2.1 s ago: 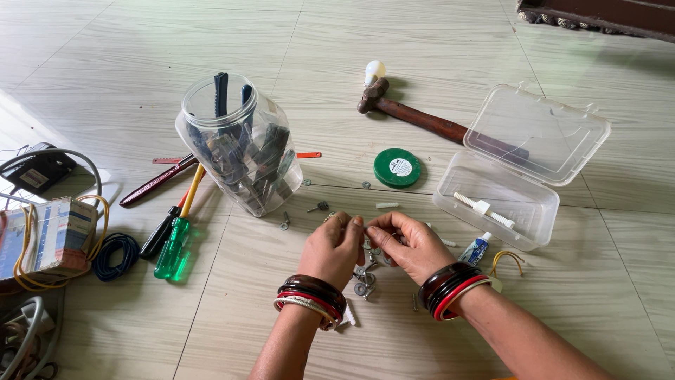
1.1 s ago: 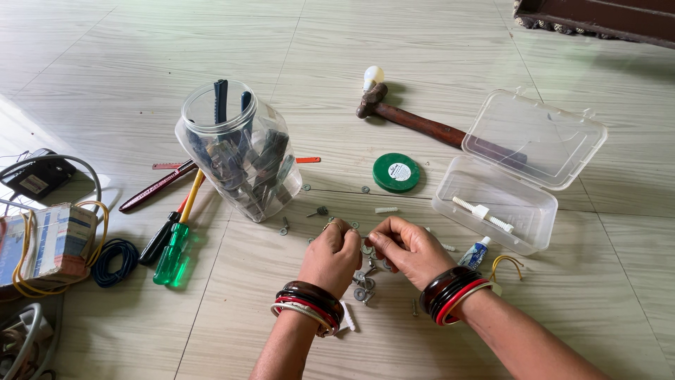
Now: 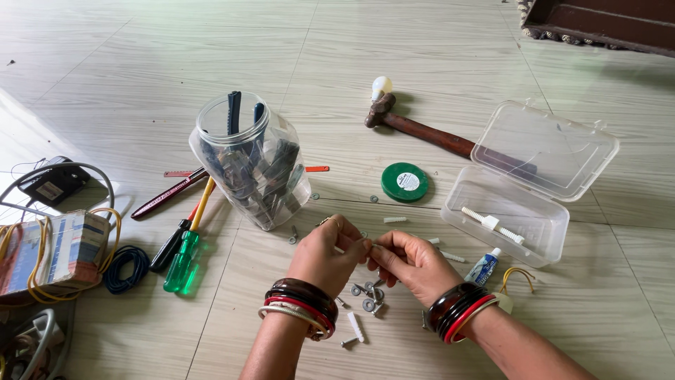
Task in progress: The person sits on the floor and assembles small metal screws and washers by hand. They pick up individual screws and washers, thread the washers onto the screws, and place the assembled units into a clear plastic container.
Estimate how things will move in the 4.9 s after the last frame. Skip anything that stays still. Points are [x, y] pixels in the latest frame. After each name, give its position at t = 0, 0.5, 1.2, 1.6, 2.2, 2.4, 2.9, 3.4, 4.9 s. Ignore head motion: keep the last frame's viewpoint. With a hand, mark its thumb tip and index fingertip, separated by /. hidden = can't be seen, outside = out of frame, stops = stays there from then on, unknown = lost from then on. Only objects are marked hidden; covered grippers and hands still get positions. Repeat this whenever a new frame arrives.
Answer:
left hand: [366, 241]/[354, 243] [366, 232]/[359, 247] [360, 233]/[355, 252] [368, 238]/[365, 233] [364, 220]/[357, 255] [369, 233]/[363, 252] [372, 235]/[362, 256] [363, 230]/[359, 241] [377, 245]/[374, 224]
right hand: [374, 249]/[365, 255] [380, 238]/[379, 250] [373, 246]/[372, 249] [380, 236]/[379, 248] stops

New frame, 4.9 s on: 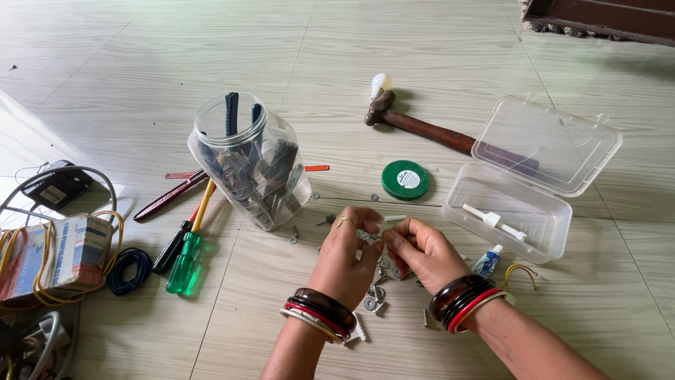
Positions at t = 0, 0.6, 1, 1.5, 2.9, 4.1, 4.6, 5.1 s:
left hand: [380, 242]/[376, 221] [379, 238]/[368, 228] [374, 238]/[368, 237] [371, 225]/[362, 240] [364, 221]/[356, 251] [380, 242]/[366, 226] [374, 233]/[365, 226] [370, 239]/[365, 242]

